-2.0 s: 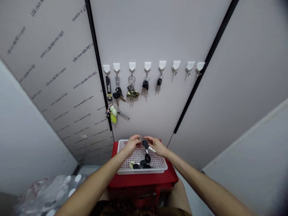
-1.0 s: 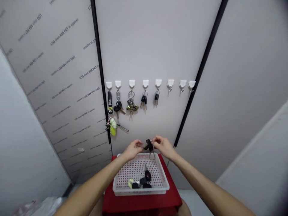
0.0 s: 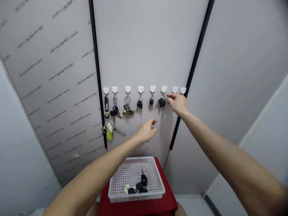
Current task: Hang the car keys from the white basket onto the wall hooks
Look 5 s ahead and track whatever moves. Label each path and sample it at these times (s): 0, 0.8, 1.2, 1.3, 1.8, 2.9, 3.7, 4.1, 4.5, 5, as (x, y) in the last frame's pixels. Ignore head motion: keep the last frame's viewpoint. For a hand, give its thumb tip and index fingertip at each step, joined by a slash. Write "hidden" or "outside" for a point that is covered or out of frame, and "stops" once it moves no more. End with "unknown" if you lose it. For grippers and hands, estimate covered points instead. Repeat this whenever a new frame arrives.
keys with rounded black fob: (144, 180) (141, 177) (140, 155) (142, 150) (157, 135) (172, 105) stops
black car key bunch: (137, 191) (137, 191) (137, 191) (137, 191) (137, 191) (138, 187) (137, 162) (154, 140) (180, 109) (183, 103)
left hand: (156, 130)/(157, 124) (133, 182)/(136, 184) (136, 149)/(136, 150) (138, 145)/(137, 147) (152, 135)/(152, 130) (132, 189)/(136, 181) (140, 157)/(140, 159) (153, 139)/(154, 137) (178, 121)/(180, 111) (175, 126)/(176, 117)
right hand: (168, 99)/(166, 97) (144, 180)/(141, 178) (142, 158)/(140, 159) (144, 152)/(141, 153) (159, 128)/(158, 130) (152, 156)/(148, 153) (141, 160)/(138, 159) (157, 136)/(157, 138) (183, 103)/(184, 105) (186, 98)/(187, 100)

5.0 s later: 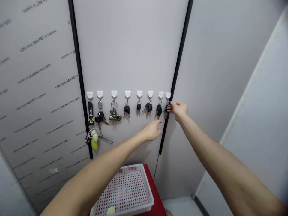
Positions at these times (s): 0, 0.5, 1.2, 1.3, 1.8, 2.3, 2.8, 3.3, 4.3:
black car keys with metal clip: (100, 116) (100, 116) (100, 116) (100, 116) (104, 115) (108, 102) (115, 160) (123, 184) (123, 184)
keys with brass ornament: (115, 116) (115, 116) (115, 116) (115, 116) (115, 115) (118, 101) (126, 151) (120, 178) (120, 178)
small bunch of black-headed keys: (127, 110) (127, 110) (127, 110) (127, 110) (127, 110) (127, 110) (127, 110) (127, 110) (133, 105)
left hand: (160, 131)/(162, 122) (125, 140)/(124, 131) (116, 133)/(106, 113) (110, 129)/(101, 114) (106, 121)/(103, 113) (104, 101)/(105, 100) (114, 158)/(114, 158) (124, 117)/(121, 110) (135, 107)/(137, 107)
right hand: (170, 103)/(171, 104) (139, 143)/(135, 136) (118, 130)/(126, 108) (120, 126)/(125, 109) (112, 118)/(113, 117) (110, 99)/(111, 100) (119, 153)/(118, 155) (132, 110)/(133, 108) (137, 106)/(138, 101)

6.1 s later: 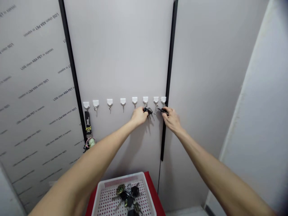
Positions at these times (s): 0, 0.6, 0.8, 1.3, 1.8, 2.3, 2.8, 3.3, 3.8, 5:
lanyard keychain with neon green fob: (90, 137) (90, 137) (90, 137) (90, 137) (90, 137) (90, 137) (90, 137) (86, 136) (88, 160) (93, 209)
large bunch of black-headed keys: (148, 112) (147, 97) (147, 101) (149, 115) (142, 111) (144, 117) (120, 193) hidden hidden hidden
keys with rounded black fob: (164, 111) (156, 112) (165, 103) (160, 100) (163, 95) (156, 88) (131, 187) hidden hidden hidden
left hand: (147, 113)/(146, 112) (144, 97)/(143, 96) (144, 98)/(145, 98) (147, 107)/(150, 108) (140, 108)/(144, 109) (140, 114)/(145, 115) (115, 177)/(119, 172) (84, 115)/(85, 119) (92, 132)/(93, 133) (101, 153)/(101, 165)
right hand: (163, 114)/(161, 109) (156, 115)/(157, 109) (163, 106)/(160, 103) (162, 100)/(157, 99) (164, 95)/(159, 96) (156, 89)/(151, 88) (133, 182)/(126, 183) (132, 191)/(128, 191) (130, 196)/(126, 196) (124, 157)/(129, 171)

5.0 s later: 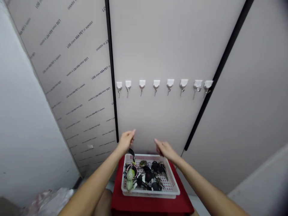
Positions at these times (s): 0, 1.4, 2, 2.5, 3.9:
lanyard keychain with neon green fob: (131, 172) (131, 178) (129, 178) (128, 172) (122, 139)
left hand: (135, 131)/(134, 141) (137, 163)/(136, 159) (131, 172)/(134, 165) (129, 170)/(131, 167) (125, 129)/(127, 128)
right hand: (156, 139)/(160, 152) (148, 166)/(148, 167) (133, 168)/(132, 176) (132, 170)/(129, 172) (126, 120)/(126, 113)

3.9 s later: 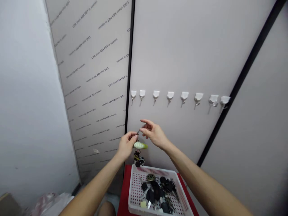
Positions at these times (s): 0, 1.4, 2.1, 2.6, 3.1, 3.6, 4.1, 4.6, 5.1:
lanyard keychain with neon green fob: (140, 149) (142, 132) (148, 145) (144, 151) (140, 149) (138, 147) (130, 127) (126, 127) (130, 131)
left hand: (139, 137)/(139, 137) (137, 138)/(150, 149) (150, 126)/(149, 132) (145, 128)/(145, 135) (144, 130)/(147, 130) (143, 131)/(145, 131) (131, 108)/(134, 111) (131, 108)/(133, 112) (133, 118)/(133, 121)
right hand: (141, 129)/(140, 122) (143, 132)/(141, 131) (149, 159)/(149, 159) (147, 131)/(149, 120) (147, 122)/(148, 118) (144, 117)/(143, 114) (135, 97)/(134, 97) (131, 97)/(130, 98) (133, 101)/(131, 100)

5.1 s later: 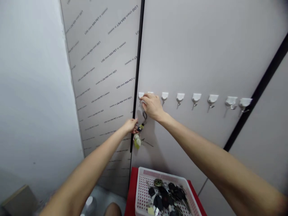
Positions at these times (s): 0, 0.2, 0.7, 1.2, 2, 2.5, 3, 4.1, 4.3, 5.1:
lanyard keychain with neon green fob: (139, 134) (144, 140) (138, 136) (140, 129) (142, 133) (140, 132) stops
left hand: (141, 120)/(140, 124) (143, 122)/(143, 125) (143, 117)/(143, 118) (141, 114)/(141, 116) (143, 116)/(143, 117) (142, 116)/(143, 117) (143, 122)/(142, 117) (136, 133)/(135, 129) (145, 161)/(146, 159) (157, 189)/(161, 185)
right hand: (141, 103)/(138, 102) (143, 108)/(141, 104) (139, 118)/(139, 116) (138, 108)/(139, 108) (138, 109)/(140, 106) (139, 108)/(140, 103) (139, 109)/(140, 103) (152, 147)/(150, 147) (165, 176)/(163, 176) (166, 190)/(162, 186)

